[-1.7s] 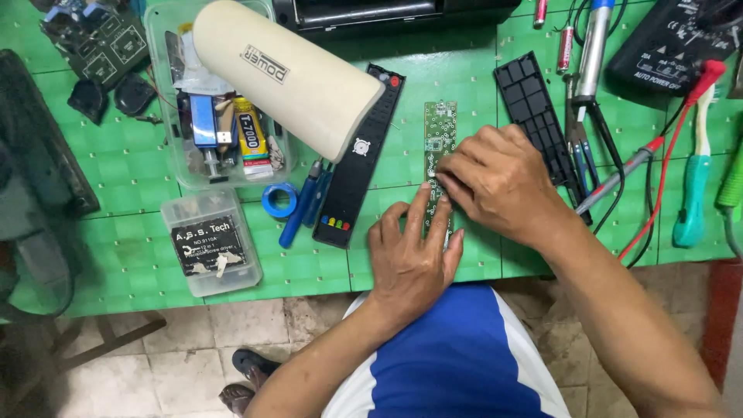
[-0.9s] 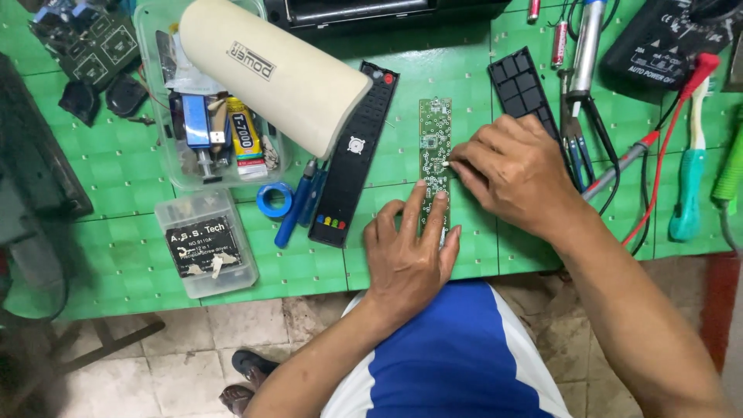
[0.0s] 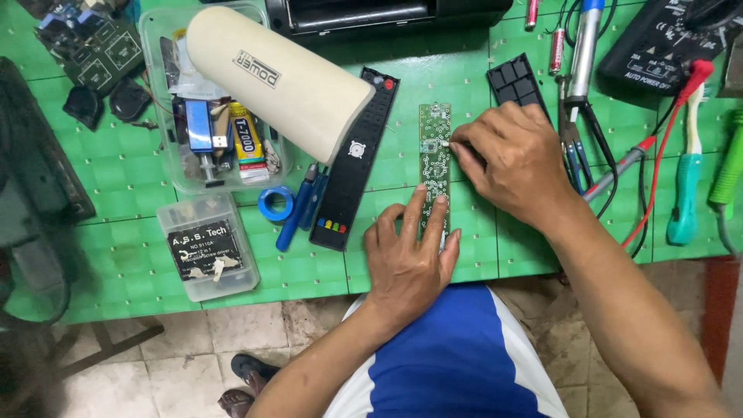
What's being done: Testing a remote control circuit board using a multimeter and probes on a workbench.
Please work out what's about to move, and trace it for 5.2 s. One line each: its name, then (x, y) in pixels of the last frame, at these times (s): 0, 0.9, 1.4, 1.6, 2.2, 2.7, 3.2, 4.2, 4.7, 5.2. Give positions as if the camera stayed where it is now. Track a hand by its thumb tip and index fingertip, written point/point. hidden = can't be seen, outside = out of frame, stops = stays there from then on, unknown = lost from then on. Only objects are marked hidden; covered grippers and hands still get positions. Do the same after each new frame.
white cotton swab: (449, 145) (450, 124) (454, 120) (454, 111) (448, 112) (445, 108) (452, 106) (453, 150) (454, 172) (450, 185)
right hand: (458, 141)/(459, 140) (460, 121)/(457, 119) (463, 117)/(463, 115) (463, 109)/(464, 105) (452, 107)/(460, 101) (451, 103)/(459, 96) (458, 101)/(468, 97) (422, 126)/(434, 120) (455, 168)/(463, 163) (455, 179)/(459, 179)

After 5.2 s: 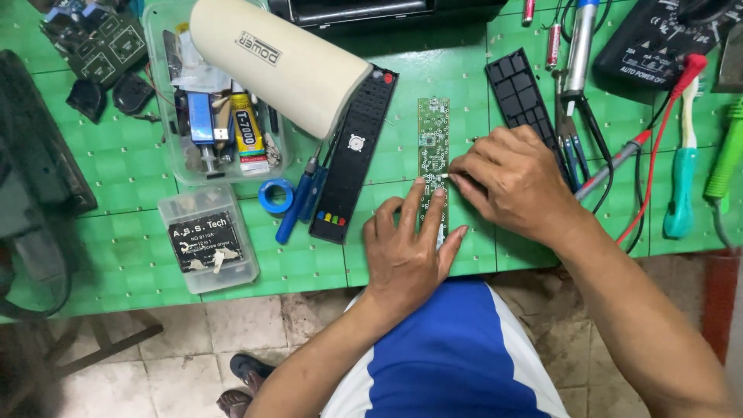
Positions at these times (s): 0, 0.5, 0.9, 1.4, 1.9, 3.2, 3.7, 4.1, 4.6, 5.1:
green remote control circuit board: (433, 174) (433, 176) (433, 178) (431, 155) (431, 154) (431, 156) (430, 154) (430, 156) (432, 158) (433, 151)
white cotton swab: (449, 176) (450, 177) (450, 183) (462, 172) (441, 170) (436, 170) (436, 167) (436, 171) (445, 172) (448, 174)
left hand: (466, 227)/(439, 196) (469, 245)/(444, 205) (464, 255)/(440, 216) (464, 234)/(441, 199) (461, 230)/(441, 197) (459, 232)/(438, 200) (458, 232)/(438, 199) (461, 233)/(439, 199) (459, 232)/(439, 198) (447, 233)/(431, 210)
right hand: (454, 171)/(458, 170) (455, 171)/(458, 171) (450, 183)/(451, 182) (464, 170)/(463, 170) (442, 168)/(446, 168) (436, 167)/(445, 172) (437, 165)/(443, 166) (441, 168)/(444, 169) (450, 167)/(454, 171) (451, 171)/(452, 170)

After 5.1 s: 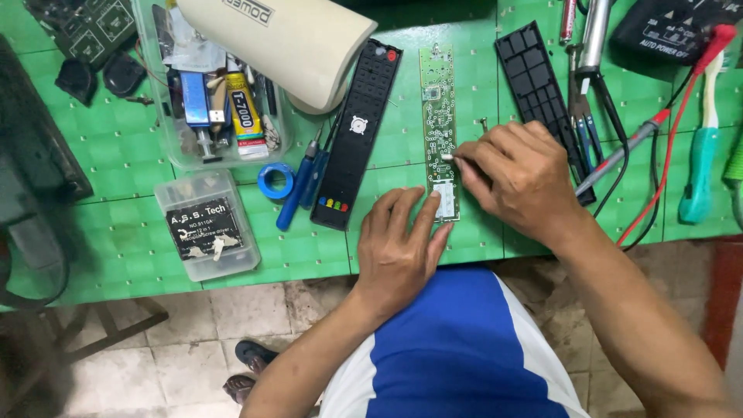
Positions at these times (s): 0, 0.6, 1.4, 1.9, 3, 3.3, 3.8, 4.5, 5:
white cotton swab: (454, 158) (444, 173) (443, 186) (455, 194) (465, 212) (467, 208) (470, 206) (469, 215) (490, 179)
right hand: (457, 155)/(458, 154) (447, 167)/(451, 169) (449, 183)/(454, 183) (458, 186)/(463, 190) (470, 208)/(476, 207) (472, 204)/(474, 203) (474, 202)/(478, 201) (471, 213)/(476, 209) (492, 178)/(492, 172)

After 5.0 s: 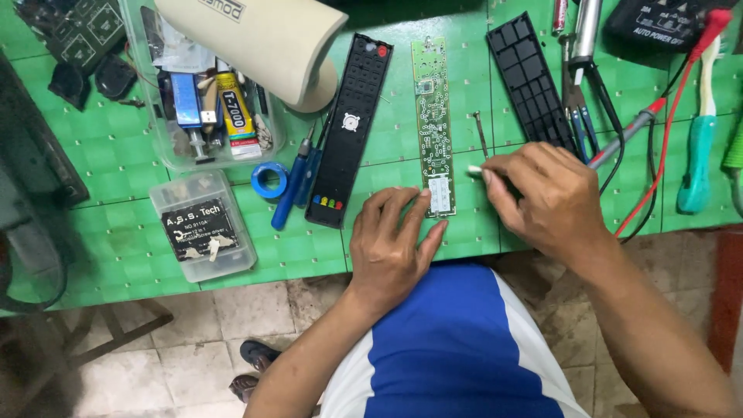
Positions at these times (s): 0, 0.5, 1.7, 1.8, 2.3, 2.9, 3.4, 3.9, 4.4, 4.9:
green remote control circuit board: (433, 129) (432, 116) (449, 94) (460, 87) (459, 89) (470, 69) (465, 74) (463, 84) (445, 98) (434, 124)
white cotton swab: (483, 173) (499, 124) stops
left hand: (444, 218)/(427, 194) (465, 164)/(421, 125) (431, 131)/(428, 127) (439, 126)/(438, 122) (441, 123)/(438, 117) (450, 187)/(444, 146) (447, 189)/(443, 147) (448, 188)/(444, 149) (436, 170)/(431, 154) (424, 108)/(412, 89)
right hand: (485, 172)/(485, 166) (522, 160)/(518, 151) (503, 161)/(493, 155) (500, 162)/(481, 158) (488, 166)/(474, 172) (490, 158)/(476, 159) (489, 160)/(475, 160) (487, 164)/(475, 168) (469, 183)/(461, 187) (461, 194)/(452, 198)

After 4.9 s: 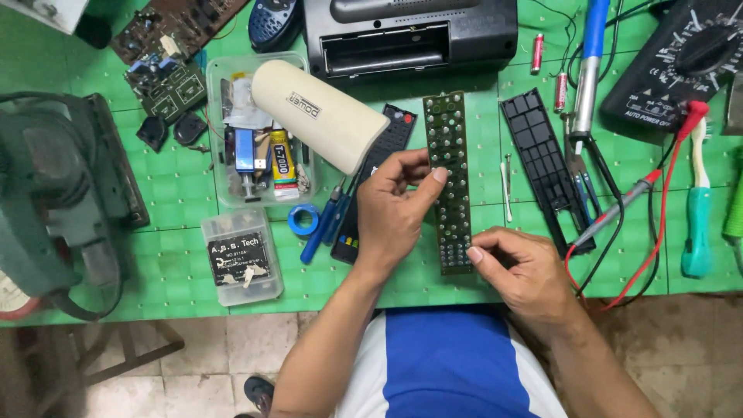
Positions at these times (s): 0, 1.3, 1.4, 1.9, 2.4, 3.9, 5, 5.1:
green remote control circuit board: (449, 183) (442, 193) (442, 193) (444, 196) (446, 198) (444, 188) (462, 165) (464, 164)
left hand: (442, 170)/(432, 154) (424, 129)/(413, 118) (422, 129)/(414, 120) (416, 130)/(413, 116) (416, 135)/(415, 115) (420, 134)/(416, 115) (471, 180)/(449, 139) (473, 180)/(451, 140)
right hand: (472, 245)/(464, 247) (461, 249)/(457, 252) (463, 250)/(459, 254) (467, 253)/(465, 261) (470, 257)/(469, 265) (467, 251)/(464, 256) (477, 235)/(477, 234) (471, 236)/(474, 233)

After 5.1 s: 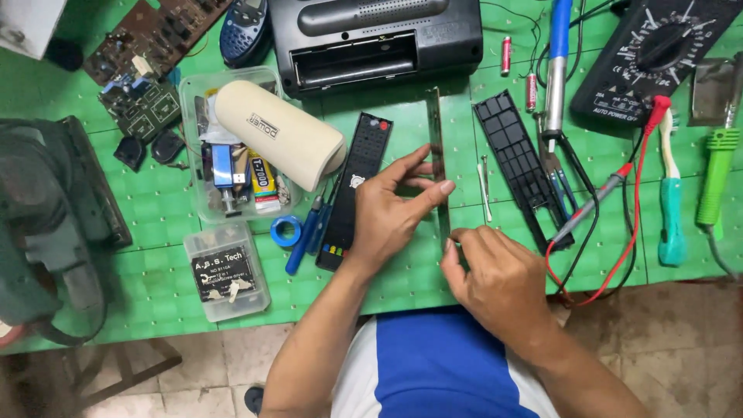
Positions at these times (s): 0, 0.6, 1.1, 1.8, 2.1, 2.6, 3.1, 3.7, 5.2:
green remote control circuit board: (440, 170) (426, 160) (426, 164) (435, 173) (433, 177) (433, 174) (433, 171) (433, 169) (426, 181)
left hand: (450, 185)/(427, 146) (419, 161)/(432, 150) (422, 161)/(433, 152) (426, 188)/(419, 157) (422, 201)/(414, 159) (425, 202)/(415, 158) (425, 202)/(414, 158) (417, 198)/(414, 158) (415, 207)/(410, 169)
right hand: (451, 240)/(454, 237) (463, 221)/(447, 215) (452, 220)/(440, 217) (457, 227)/(448, 224) (456, 227)/(447, 225) (456, 228)/(446, 226) (455, 227)/(446, 225) (457, 226)/(447, 224) (561, 216)/(555, 204)

